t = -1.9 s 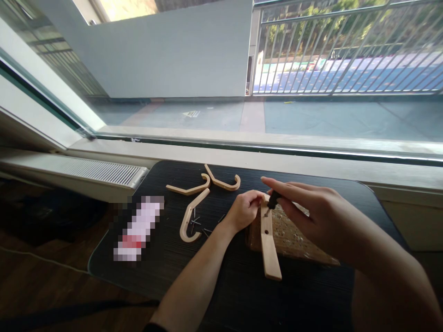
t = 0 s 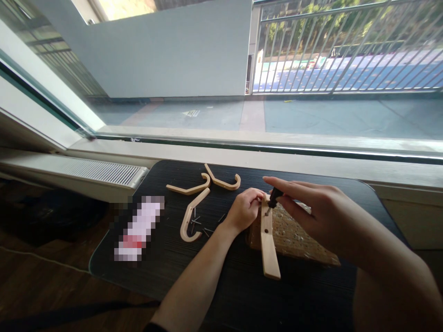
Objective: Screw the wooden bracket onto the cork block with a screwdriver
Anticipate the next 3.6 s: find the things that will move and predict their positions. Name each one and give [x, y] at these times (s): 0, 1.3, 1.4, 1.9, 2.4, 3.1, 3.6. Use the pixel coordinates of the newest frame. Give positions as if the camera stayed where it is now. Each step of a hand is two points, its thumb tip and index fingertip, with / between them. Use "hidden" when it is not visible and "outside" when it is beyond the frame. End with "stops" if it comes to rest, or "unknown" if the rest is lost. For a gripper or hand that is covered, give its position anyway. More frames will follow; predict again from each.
stubby black-handled screwdriver: [273, 199] [277, 196] [276, 192] [272, 191] [272, 189] [276, 199] [277, 201]
right hand: [280, 196]/[261, 180] [278, 195]/[265, 184] [275, 194]/[261, 179] [271, 195]/[257, 179] [272, 193]/[259, 181] [276, 205]/[263, 194] [273, 206]/[266, 196]

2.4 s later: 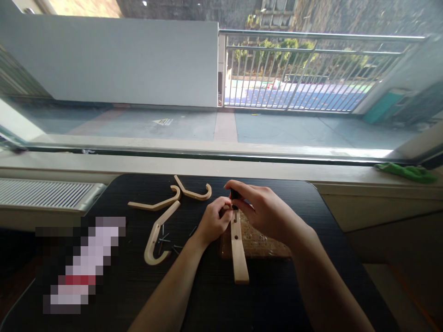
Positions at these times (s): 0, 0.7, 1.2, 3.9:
stubby black-handled screwdriver: [235, 197] [237, 206] stops
right hand: [235, 201]/[223, 190] [238, 212]/[226, 203] [236, 213]/[230, 205] [239, 212]/[236, 206]

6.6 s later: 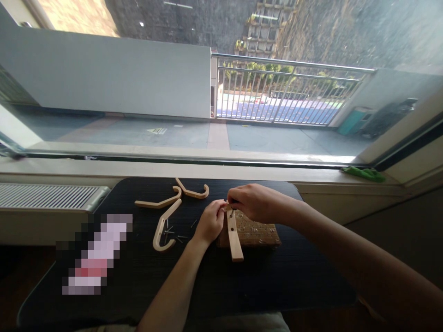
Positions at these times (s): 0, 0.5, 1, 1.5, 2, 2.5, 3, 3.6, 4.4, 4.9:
left hand: [222, 208]/[227, 204] [221, 208]/[223, 204] [213, 202]/[216, 199] [221, 206]/[227, 202] [221, 207]/[227, 201] [221, 207]/[227, 201] stops
right hand: [232, 205]/[232, 208] [234, 204]/[233, 207] [233, 205]/[234, 207] [237, 204]/[236, 204] [234, 203]/[236, 204] [234, 202]/[237, 202] [234, 201]/[239, 201] [234, 207]/[234, 202] [237, 205]/[236, 207] [235, 204]/[237, 204]

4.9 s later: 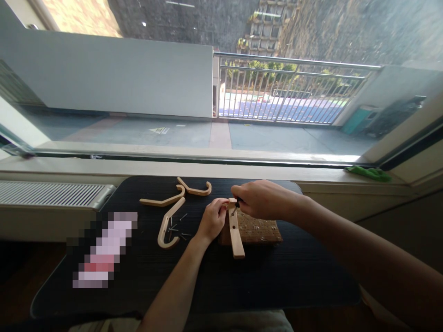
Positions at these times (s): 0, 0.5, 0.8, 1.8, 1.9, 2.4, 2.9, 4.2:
stubby black-handled screwdriver: [237, 203] [237, 201] [236, 201] [242, 194] [242, 195] [238, 199] [238, 193] [237, 193]
left hand: [224, 206]/[231, 203] [225, 205]/[228, 200] [224, 206]/[228, 201] [223, 204]/[224, 197] [220, 199]/[222, 193] [248, 186]/[240, 182] [248, 193]/[240, 196] [244, 195]/[243, 198]
right hand: [239, 202]/[240, 203] [236, 201]/[238, 198] [232, 203]/[235, 201] [237, 199]/[235, 188] [237, 199]/[235, 189] [234, 201]/[231, 200] [234, 207]/[230, 203] [238, 203]/[230, 205]

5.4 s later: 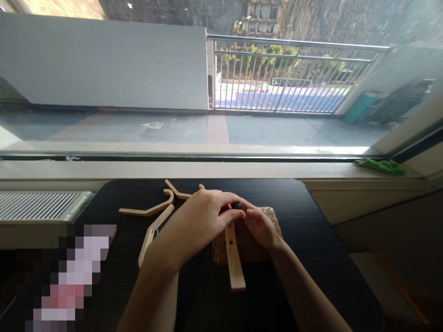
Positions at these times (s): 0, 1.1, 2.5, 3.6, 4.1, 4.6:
right hand: [244, 212]/[229, 200] [234, 217]/[225, 218] [235, 217]/[224, 212] [235, 218]/[225, 215] [233, 220]/[229, 215] [233, 216]/[227, 219]

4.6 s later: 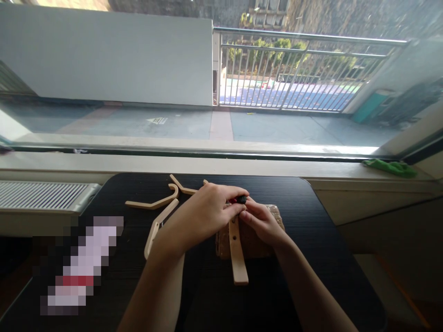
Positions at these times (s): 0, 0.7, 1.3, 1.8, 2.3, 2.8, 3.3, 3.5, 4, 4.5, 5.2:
stubby black-handled screwdriver: [240, 201] [234, 211] [235, 210] [234, 210] [237, 210] [236, 210] [233, 212] [233, 211] [232, 212] [237, 211] [238, 213]
left hand: [243, 205]/[256, 203] [243, 215]/[240, 215] [239, 216]/[237, 219] [238, 214]/[235, 219] [240, 216]/[240, 216] [239, 216]/[238, 211] [231, 218]/[233, 216] [234, 219]/[235, 221] [235, 217]/[232, 226] [221, 211]/[222, 213] [222, 207]/[223, 211]
right hand: [238, 212]/[231, 215] [240, 215]/[222, 208] [242, 210]/[229, 212] [240, 208]/[230, 212] [241, 208]/[228, 208] [240, 210]/[229, 211] [236, 211]/[228, 213] [237, 212]/[227, 212] [237, 211]/[228, 214] [242, 206]/[234, 212] [242, 207]/[238, 214]

